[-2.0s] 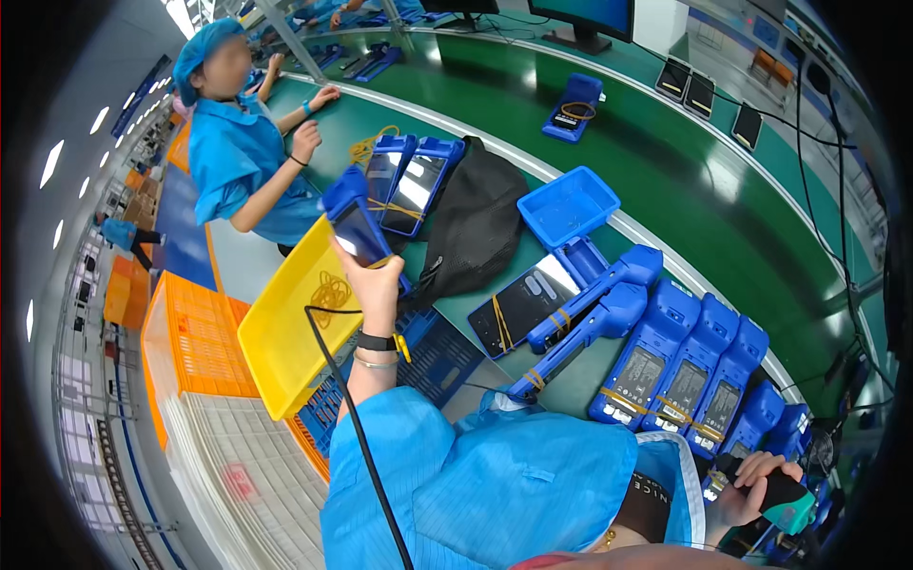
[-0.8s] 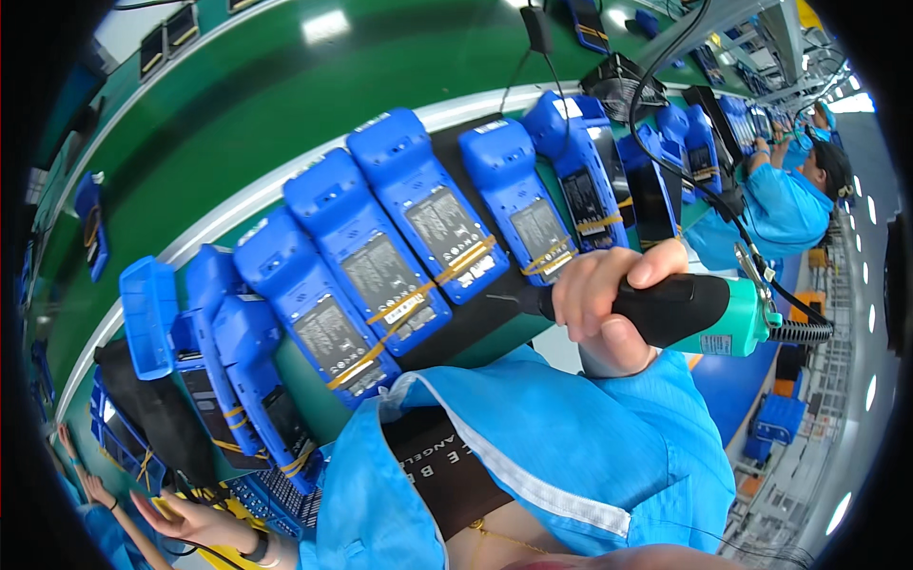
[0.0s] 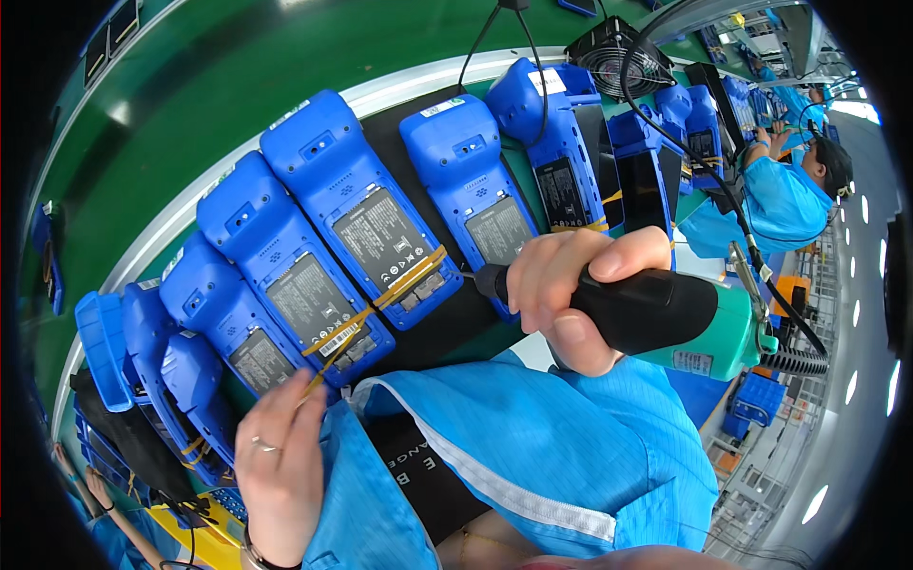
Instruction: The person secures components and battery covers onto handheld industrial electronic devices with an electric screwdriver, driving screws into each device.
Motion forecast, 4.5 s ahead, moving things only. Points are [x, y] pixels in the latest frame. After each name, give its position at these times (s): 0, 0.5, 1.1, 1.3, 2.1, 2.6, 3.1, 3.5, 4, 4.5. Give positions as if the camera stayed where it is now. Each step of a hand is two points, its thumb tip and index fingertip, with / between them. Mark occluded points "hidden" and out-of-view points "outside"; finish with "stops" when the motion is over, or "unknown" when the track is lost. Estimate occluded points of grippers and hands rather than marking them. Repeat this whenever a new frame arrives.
green and black electric screwdriver: [656, 313] [628, 247] [605, 237] [604, 225] [649, 227] [540, 249] [506, 297] [474, 344] [506, 332] [555, 355]
left hand: [311, 435]/[309, 393] [401, 356]/[426, 311] unknown
right hand: [550, 333]/[603, 263] [485, 256]/[545, 172] [461, 228]/[491, 159] [449, 222]/[471, 170] [562, 248]/[614, 135] [369, 279]/[382, 194] [360, 307]/[348, 253] [343, 321]/[338, 291] [423, 341]/[458, 207] [430, 376]/[460, 317]

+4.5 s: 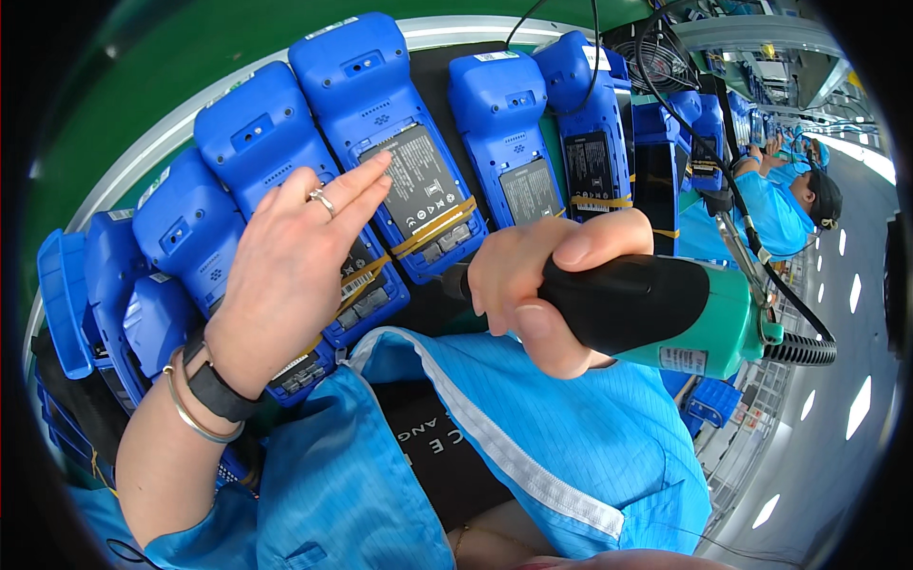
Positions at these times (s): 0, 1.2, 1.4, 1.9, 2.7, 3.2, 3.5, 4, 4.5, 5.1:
green and black electric screwdriver: [649, 306] [655, 381] [699, 408] [657, 384] [620, 365] [566, 413] [600, 398] [654, 309] [623, 269] [614, 241]
left hand: [328, 241]/[376, 187] [331, 251]/[375, 199] [379, 339]/[405, 285] [66, 405]/[65, 388] [66, 324]/[64, 312] [340, 371]/[360, 317] [341, 366]/[361, 313] [350, 328]/[350, 282] stops
right hand: [488, 332]/[561, 259] [554, 387]/[642, 325] [636, 437]/[730, 350] [545, 391]/[631, 322] [488, 358]/[560, 313] [427, 378]/[463, 371] [449, 359]/[481, 367] [480, 290]/[563, 177] [455, 273]/[523, 169] [422, 250]/[478, 157]

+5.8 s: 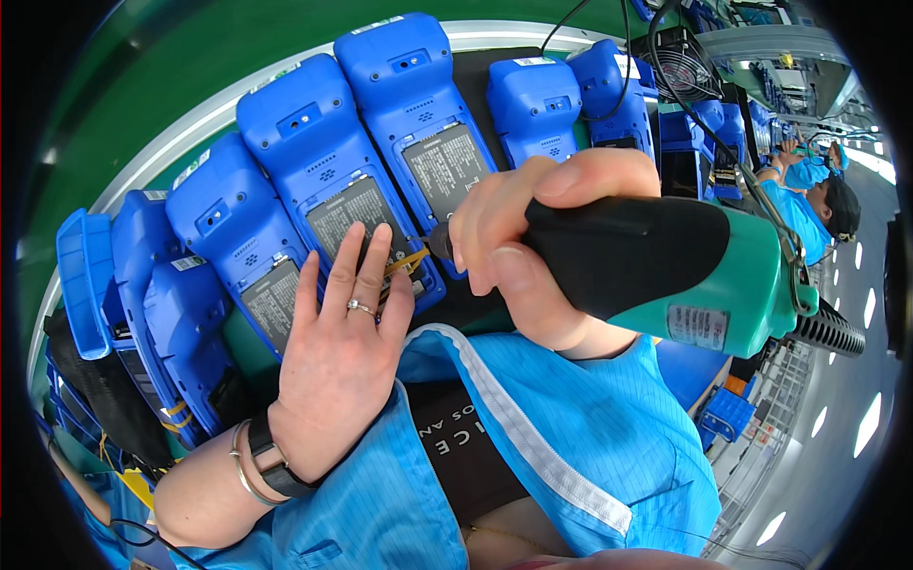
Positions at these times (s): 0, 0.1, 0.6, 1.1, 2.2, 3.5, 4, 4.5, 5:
green and black electric screwdriver: [656, 268] [655, 273] [635, 305] [711, 297] [637, 395] [488, 386] [531, 440] [541, 430] [524, 514]
right hand: [476, 254]/[550, 168] [465, 258]/[527, 182] [441, 263]/[474, 227] [585, 330]/[665, 209] [486, 367]/[521, 368] [334, 368]/[326, 326] [380, 418]/[421, 366] [404, 423]/[431, 391] [387, 458]/[388, 477]

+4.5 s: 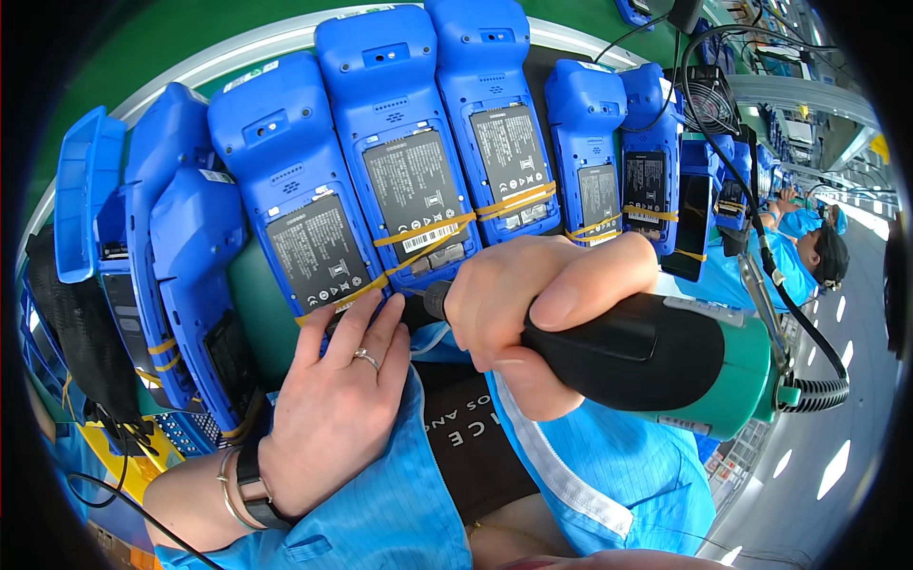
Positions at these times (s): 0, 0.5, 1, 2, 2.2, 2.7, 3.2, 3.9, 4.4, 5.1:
green and black electric screwdriver: [649, 356] [623, 454] [781, 374] [760, 259] [767, 256] [774, 279] [762, 274] [763, 286] [764, 355] [754, 285]
blue handheld terminal: [495, 117] [495, 117] [495, 117] [495, 117] [495, 117] [495, 117] outside outside stops
blue handheld terminal: [398, 147] [398, 147] [391, 153] hidden [121, 33] hidden hidden hidden hidden hidden
blue handheld terminal: hidden hidden outside outside outside outside outside outside [480, 159] [450, 140]
left hand: [383, 379]/[391, 334] [391, 375]/[396, 332] [387, 92]/outside unknown
right hand: [474, 369]/[560, 306] [443, 413]/[492, 415] [754, 387]/[788, 338] [740, 248]/[745, 226] [738, 242]/[746, 221] [737, 267]/[760, 244] [735, 266]/[743, 241] [719, 275]/[752, 249] [721, 362]/[768, 331] [696, 284]/[736, 236]

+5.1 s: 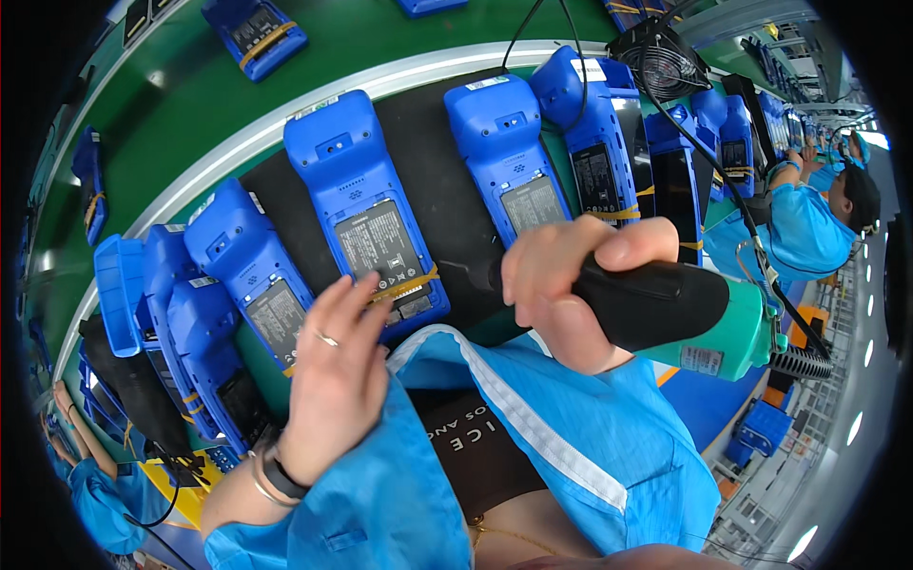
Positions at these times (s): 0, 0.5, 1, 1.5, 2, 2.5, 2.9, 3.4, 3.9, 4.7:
green and black electric screwdriver: [656, 309] [597, 293] [574, 299] [584, 301] [619, 354] [609, 353] [578, 376] [630, 385] [505, 364] [428, 357]
left hand: [370, 354]/[384, 305] [389, 342]/[401, 300] [386, 339]/[402, 299] [387, 339]/[401, 299] [391, 354]/[413, 322] [388, 355]/[412, 320] [388, 353]/[410, 320] [390, 354]/[414, 320] [386, 364]/[397, 327] [390, 366]/[398, 333]
right hand: [551, 326]/[617, 247] [454, 282]/[495, 227] [424, 276]/[436, 238] [452, 280]/[481, 237] [503, 377]/[567, 306] [487, 345]/[537, 293] [455, 357]/[471, 339] [488, 364]/[524, 354] [398, 326]/[405, 234] [320, 323]/[296, 285]

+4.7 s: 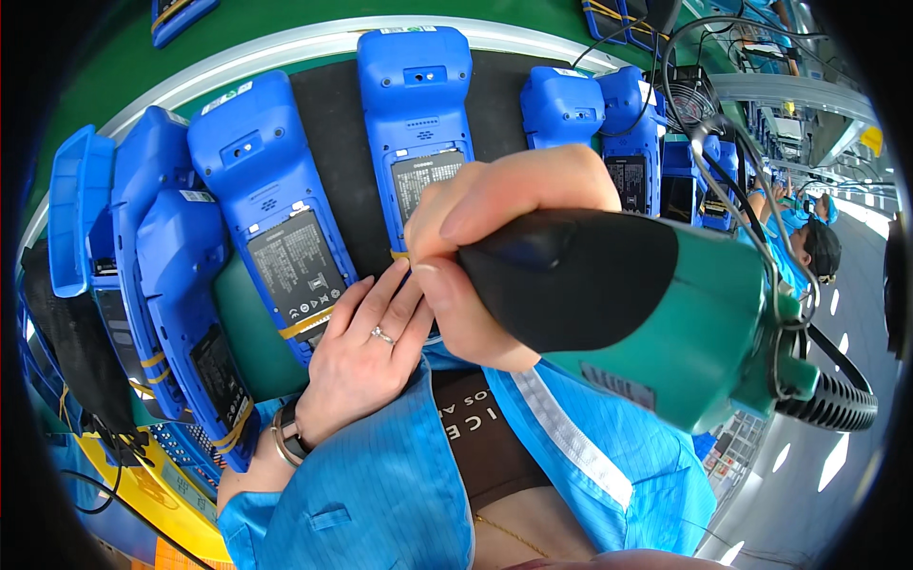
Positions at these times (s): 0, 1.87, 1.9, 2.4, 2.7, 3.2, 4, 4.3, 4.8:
green and black electric screwdriver: [621, 302] [574, 411] [565, 415] [639, 398] [741, 344] [736, 322] [724, 255] [722, 259] [739, 310]
blue handheld terminal: [422, 150] [422, 150] [422, 150] [422, 150] [422, 150] [401, 169] outside stops
blue handheld terminal: [603, 19] [603, 19] [603, 19] [603, 19] [603, 19] [603, 19] [603, 19] [603, 19] outside
left hand: [409, 334]/[427, 296] [403, 361]/[416, 330] [403, 362]/[416, 332] [403, 352]/[419, 324] [395, 344]/[421, 308] [374, 131]/[378, 27] outside outside outside
right hand: [419, 264]/[457, 201] [424, 373]/[459, 370] [421, 368]/[457, 368] [479, 378]/[542, 358] [694, 364]/[737, 287] [715, 327]/[720, 281] [695, 241]/[701, 220] [687, 243]/[701, 225] [717, 302]/[723, 275]

